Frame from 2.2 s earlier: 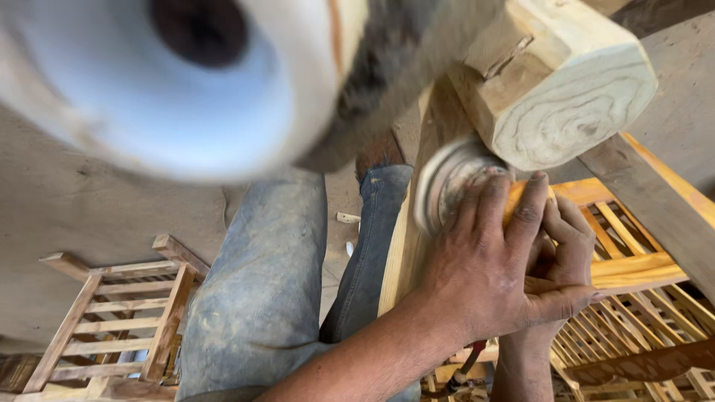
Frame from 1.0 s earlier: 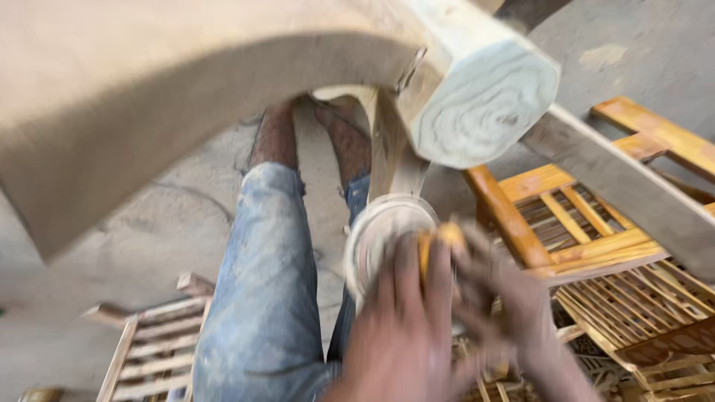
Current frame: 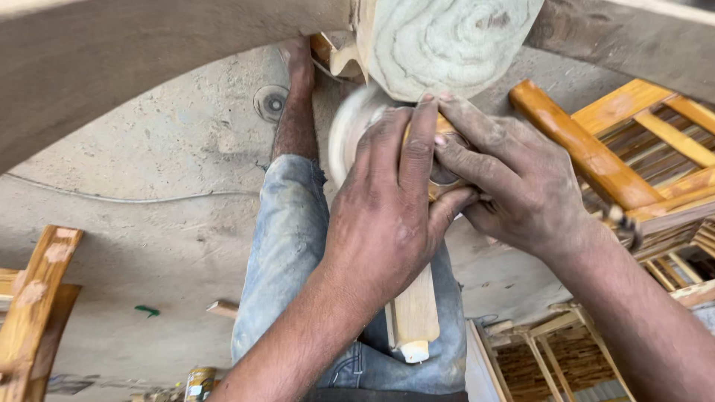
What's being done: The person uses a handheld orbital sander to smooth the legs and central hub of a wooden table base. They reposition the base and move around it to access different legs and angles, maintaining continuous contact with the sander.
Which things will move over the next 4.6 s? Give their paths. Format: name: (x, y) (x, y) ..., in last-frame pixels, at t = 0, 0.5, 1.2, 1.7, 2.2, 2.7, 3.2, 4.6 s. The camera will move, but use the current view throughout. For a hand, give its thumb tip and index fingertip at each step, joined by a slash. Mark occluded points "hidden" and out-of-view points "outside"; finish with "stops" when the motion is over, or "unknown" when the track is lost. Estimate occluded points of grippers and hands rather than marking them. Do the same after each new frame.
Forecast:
orange orbital sander: (408, 151) (451, 254) (443, 173) (443, 180) (460, 307) (467, 161) (490, 260) (357, 161)
left hand: (471, 202)/(426, 103) (443, 321)/(460, 289) (353, 359)/(306, 290) (328, 350)/(320, 272) (325, 342)/(330, 268) (338, 330)/(344, 260) (407, 355)/(403, 318) (385, 217)/(309, 127)
right hand: (449, 188)/(436, 138) (468, 291)/(458, 229) (440, 216)/(457, 155) (440, 223)/(458, 161) (477, 348)/(474, 295) (469, 193)/(494, 127) (509, 328)/(513, 243) (377, 208)/(348, 126)

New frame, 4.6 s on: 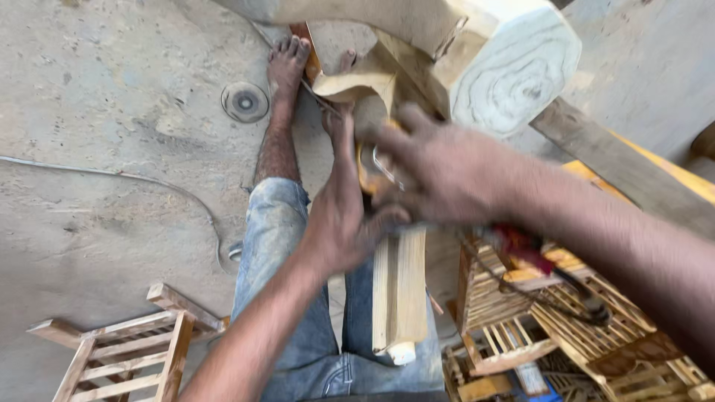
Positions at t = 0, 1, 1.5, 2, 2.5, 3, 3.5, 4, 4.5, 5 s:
orange orbital sander: (378, 168) (376, 146) (359, 304) (388, 153) (484, 265) (481, 257) (623, 217) (627, 214) (710, 171) (661, 207)
left hand: (401, 220)/(336, 125) (386, 191)/(333, 100) (364, 341)/(303, 259) (396, 207)/(358, 98) (341, 325)/(308, 259) (399, 317)/(359, 285) (395, 309)/(365, 268) (419, 341)/(417, 284) (405, 167)/(362, 112) (380, 191)/(346, 178)
right hand: (386, 213)/(371, 136) (376, 176)/(359, 100) (377, 359)/(337, 283) (394, 195)/(377, 107) (508, 308)/(512, 238) (464, 294)/(487, 246) (669, 288)/(673, 236) (655, 284)/(672, 223) outside outside/(705, 217)

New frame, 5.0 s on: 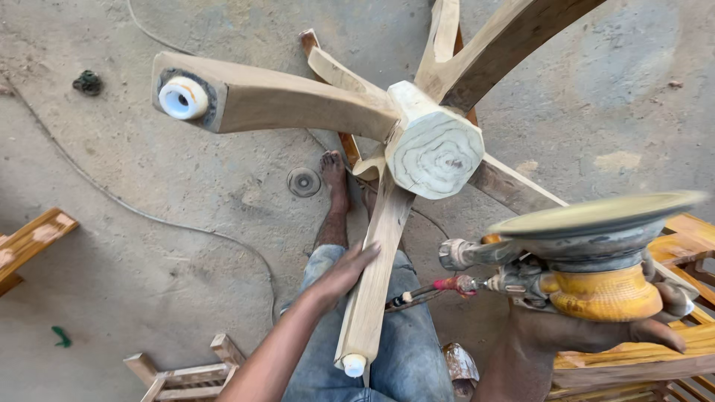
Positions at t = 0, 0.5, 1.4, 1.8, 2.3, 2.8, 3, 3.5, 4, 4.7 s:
orange orbital sander: (598, 259) (582, 301) outside hidden outside (696, 221) (631, 201) (573, 201) (623, 179) (558, 185)
wooden table base with curved legs: (437, 154) (437, 154) (437, 154) (437, 154) (435, 156) (427, 172) (426, 168) (417, 178) (424, 171) (424, 171)
left hand: (380, 246)/(363, 238) (391, 327)/(378, 305) (399, 249)/(395, 243) (388, 243)/(366, 227) (356, 239)/(357, 241) (367, 264)/(355, 254) (369, 267)/(358, 258) (366, 282)/(347, 276) (365, 270)/(347, 265) (359, 273)/(339, 268)
right hand: (664, 358)/(647, 271) (562, 338)/(656, 294) outside unknown

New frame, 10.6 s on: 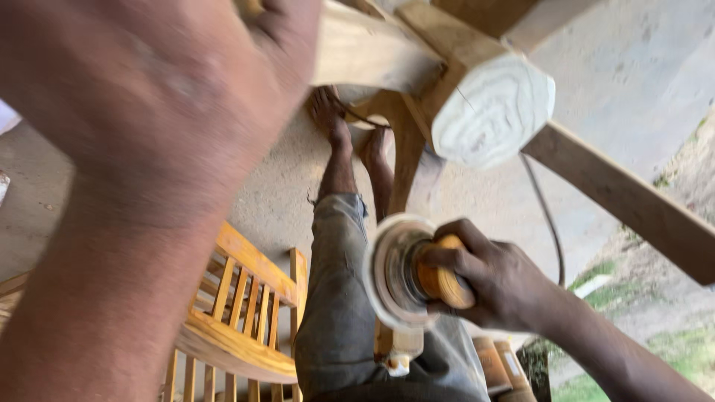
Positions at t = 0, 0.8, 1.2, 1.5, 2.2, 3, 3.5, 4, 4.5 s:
orange orbital sander: (422, 271) (429, 233) (428, 232) (430, 223) (423, 200) (446, 227) (420, 291) (421, 276) (434, 222)
left hand: outside outside outside outside outside outside (458, 319)/(440, 274) (515, 310)/(468, 247) (525, 238)/(486, 187)
right hand: (424, 291)/(423, 237) (425, 249)/(437, 188) (429, 251)/(450, 192) (423, 239)/(459, 172) (414, 227)/(456, 167) (438, 255)/(467, 184) (449, 323)/(430, 252) (442, 295)/(488, 243) (455, 261)/(460, 211)

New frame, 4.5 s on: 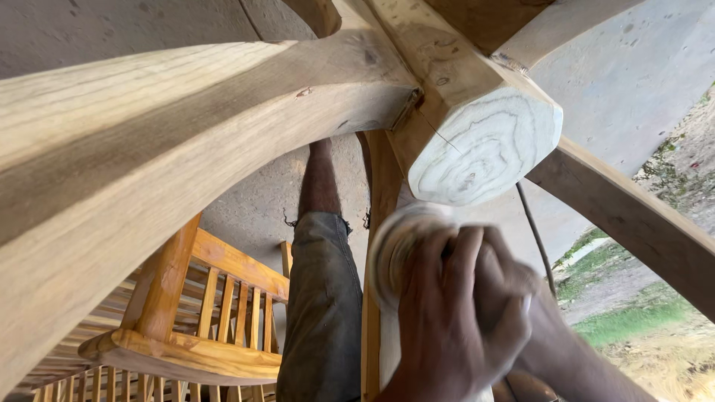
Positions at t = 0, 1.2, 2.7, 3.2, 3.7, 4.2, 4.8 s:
orange orbital sander: (419, 259) (431, 267) (426, 244) (433, 234) (411, 231) (471, 233) (436, 233)
left hand: (523, 285)/(477, 220) (462, 305)/(432, 250) (440, 258)/(419, 241) (458, 264)/(434, 241) (430, 264)/(405, 240) (512, 258)/(489, 235) (453, 276)/(435, 234)
right hand: (444, 299)/(448, 241) (469, 316)/(474, 284) (464, 292)/(475, 265) (489, 262)/(501, 238) (438, 277)/(453, 254) (499, 281)/(527, 255) (471, 282)/(487, 254)

